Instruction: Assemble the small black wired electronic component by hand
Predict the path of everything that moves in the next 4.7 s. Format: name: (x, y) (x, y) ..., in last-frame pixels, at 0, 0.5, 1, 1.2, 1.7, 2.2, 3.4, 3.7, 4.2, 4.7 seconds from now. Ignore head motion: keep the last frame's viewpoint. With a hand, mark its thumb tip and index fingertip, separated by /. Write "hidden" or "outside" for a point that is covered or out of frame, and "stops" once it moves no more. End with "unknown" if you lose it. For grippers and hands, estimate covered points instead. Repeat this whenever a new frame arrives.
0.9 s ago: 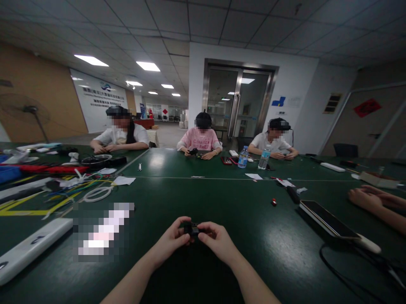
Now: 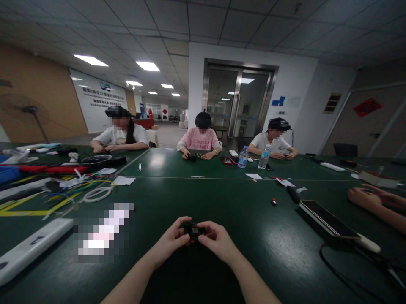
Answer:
right hand: (197, 239)/(196, 227) (198, 238)/(194, 229) (196, 241)/(194, 229) (196, 240)/(194, 232) (196, 239)/(194, 232) (197, 239)/(194, 232) (222, 232)/(217, 224) (216, 225)/(212, 223) (198, 239)/(193, 227) (200, 234)/(198, 227)

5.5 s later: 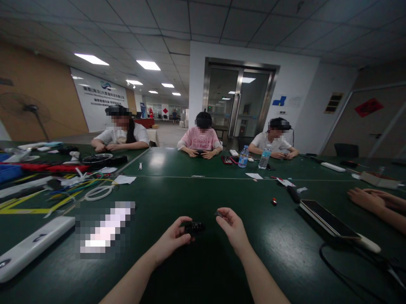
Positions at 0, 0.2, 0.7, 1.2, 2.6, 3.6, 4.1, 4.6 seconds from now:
small silver metal insert: (218, 214) (221, 212) (211, 218) (199, 229) (196, 232) (209, 219) (219, 212) (226, 209)
right hand: (217, 217)/(216, 212) (221, 215)/(220, 210) (210, 222)/(209, 216) (198, 236)/(196, 228) (197, 239)/(195, 231) (208, 224)/(208, 215) (219, 216)/(218, 208) (226, 212)/(225, 206)

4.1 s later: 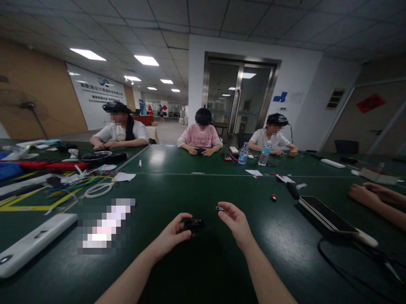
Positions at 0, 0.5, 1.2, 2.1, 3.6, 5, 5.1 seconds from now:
small silver metal insert: (219, 208) (225, 205) (225, 206) (201, 223) (195, 228) stops
right hand: (219, 212)/(217, 204) (225, 208)/(225, 202) (223, 211)/(222, 203) (200, 229)/(198, 221) (199, 234)/(194, 224) stops

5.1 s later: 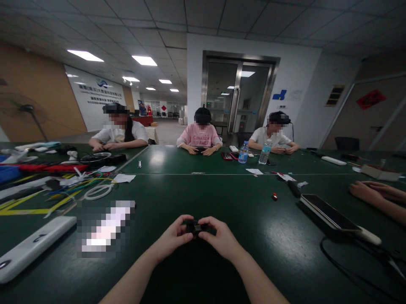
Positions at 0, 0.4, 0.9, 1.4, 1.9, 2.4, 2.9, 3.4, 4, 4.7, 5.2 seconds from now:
small silver metal insert: (197, 227) (197, 228) (197, 228) (196, 228) (197, 228) (197, 228) (198, 228) (204, 221) (217, 209) (222, 207) (213, 213)
right hand: (201, 235)/(197, 224) (200, 236)/(196, 224) (200, 236)/(196, 225) (200, 235)/(196, 225) (200, 236)/(197, 226) (198, 237)/(196, 224) (199, 235)/(197, 228) (205, 225)/(203, 218) (217, 214)/(216, 206) (222, 211)/(222, 203) (213, 217)/(211, 210)

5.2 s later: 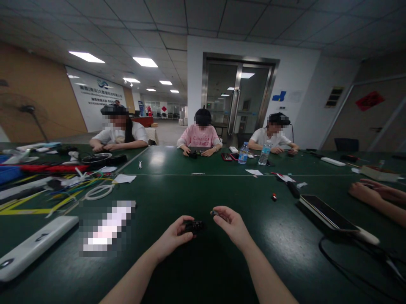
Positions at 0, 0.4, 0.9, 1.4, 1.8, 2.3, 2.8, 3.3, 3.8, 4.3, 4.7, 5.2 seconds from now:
small silver metal insert: (213, 213) (205, 222) (198, 228) (198, 230) (198, 229) (197, 228) (197, 229) (197, 229) (202, 224) (213, 215) (223, 208) (222, 210)
right hand: (213, 217)/(211, 210) (205, 226)/(202, 219) (199, 235)/(195, 227) (199, 238)/(195, 225) (199, 236)/(194, 229) (200, 235)/(195, 225) (199, 237)/(196, 223) (199, 237)/(196, 226) (201, 230)/(200, 223) (212, 219)/(211, 212) (225, 210)/(223, 204) (222, 212)/(221, 206)

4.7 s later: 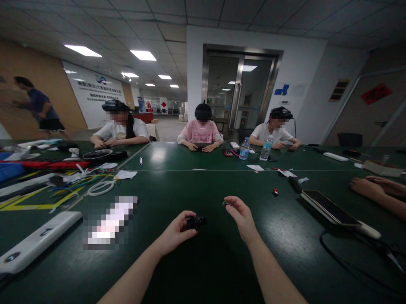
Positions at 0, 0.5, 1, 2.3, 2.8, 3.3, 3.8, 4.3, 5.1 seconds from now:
small silver metal insert: (225, 203) (223, 205) (206, 218) (199, 226) (199, 223) (199, 226) (200, 225) (203, 220) (216, 211)
right hand: (226, 206)/(224, 200) (223, 207)/(222, 201) (205, 223)/(203, 216) (202, 233)/(198, 223) (201, 230)/(198, 219) (199, 233)/(198, 222) (200, 231)/(198, 223) (203, 226)/(201, 219) (215, 215)/(213, 208)

